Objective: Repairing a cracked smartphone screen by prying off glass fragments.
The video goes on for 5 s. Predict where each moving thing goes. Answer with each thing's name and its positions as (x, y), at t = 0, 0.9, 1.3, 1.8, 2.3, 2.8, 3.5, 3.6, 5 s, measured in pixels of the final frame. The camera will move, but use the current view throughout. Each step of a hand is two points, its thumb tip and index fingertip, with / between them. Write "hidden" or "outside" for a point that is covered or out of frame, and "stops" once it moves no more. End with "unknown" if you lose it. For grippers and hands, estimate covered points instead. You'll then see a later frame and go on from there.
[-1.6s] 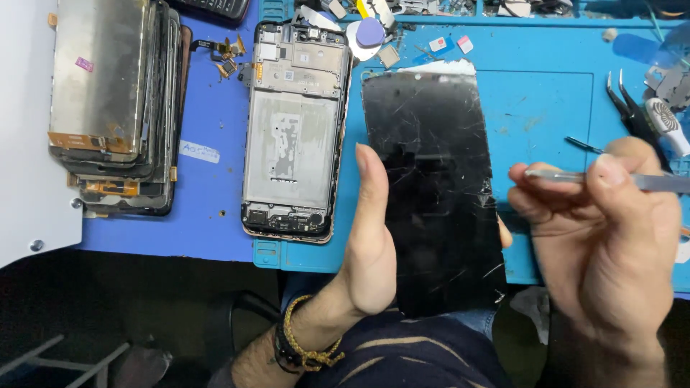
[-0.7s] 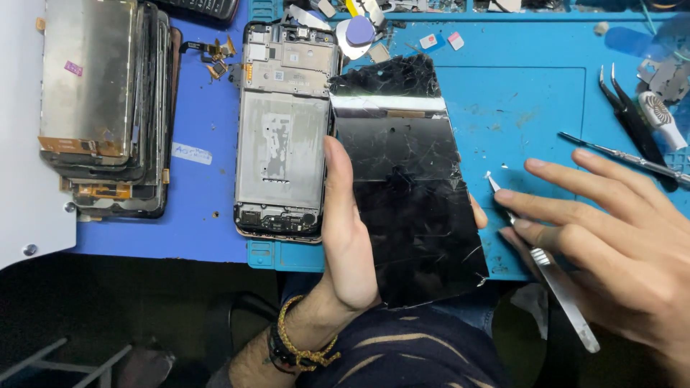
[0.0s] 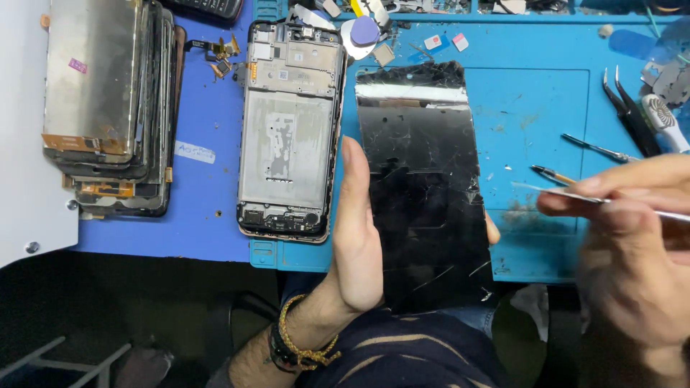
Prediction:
cracked black phone screen: (425, 190) (439, 194) (443, 194) (436, 194) stops
metal scalpel: (606, 202) (627, 211) (605, 208) (587, 231) (522, 266) (608, 256) (559, 285) (573, 285) (610, 192)
left hand: (345, 161)/(409, 146) (363, 152)/(375, 116) (366, 172)/(376, 130) (360, 154)/(397, 120) (370, 148)/(398, 159) (367, 159)/(392, 151) (363, 180)/(364, 139) (362, 179)/(362, 135) (360, 170)/(364, 129)
right hand: (620, 211)/(611, 213) (640, 227)/(615, 212) (608, 198)/(593, 209) (586, 228)/(581, 219) (499, 269)/(536, 255) (575, 253)/(598, 229) (511, 263)/(539, 219) (509, 257)/(531, 215) (592, 187)/(606, 189)

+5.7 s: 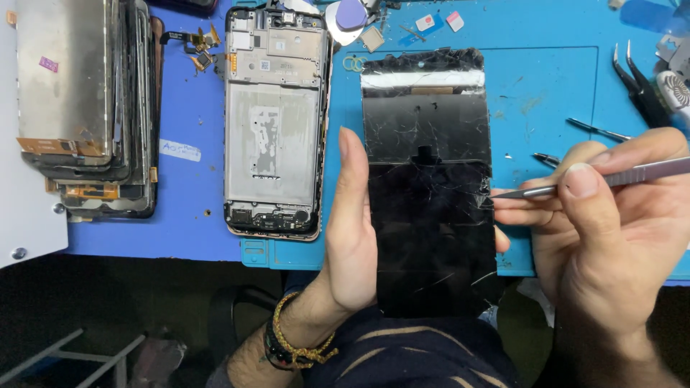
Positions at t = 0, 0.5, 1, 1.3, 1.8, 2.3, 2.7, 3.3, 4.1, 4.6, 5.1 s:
cracked black phone screen: (430, 184) (428, 183) (430, 184) (429, 187) (429, 187) (425, 187) (419, 184) (416, 185) (413, 185) hidden hidden
metal scalpel: (598, 181) (600, 184) (600, 182) (591, 173) (588, 168) (589, 172) (582, 179) (582, 181) (579, 217) (591, 207) (592, 194)
left hand: (347, 161)/(354, 120) (347, 159)/(352, 115) (353, 155)/(366, 111) (349, 147)/(372, 107) (349, 151)/(365, 114) (342, 143)/(379, 109) (337, 143)/(381, 108) (353, 148)/(407, 134) (342, 142)/(423, 142) unknown
right hand: (580, 173)/(602, 173) (585, 171)/(601, 170) (579, 167)/(592, 180) (571, 167)/(571, 183) (568, 163)/(563, 180) (562, 164)/(564, 182) (552, 163)/(561, 182) (546, 165)/(556, 181) (551, 199)/(575, 203) (573, 187)/(593, 190) (564, 174)/(585, 190)

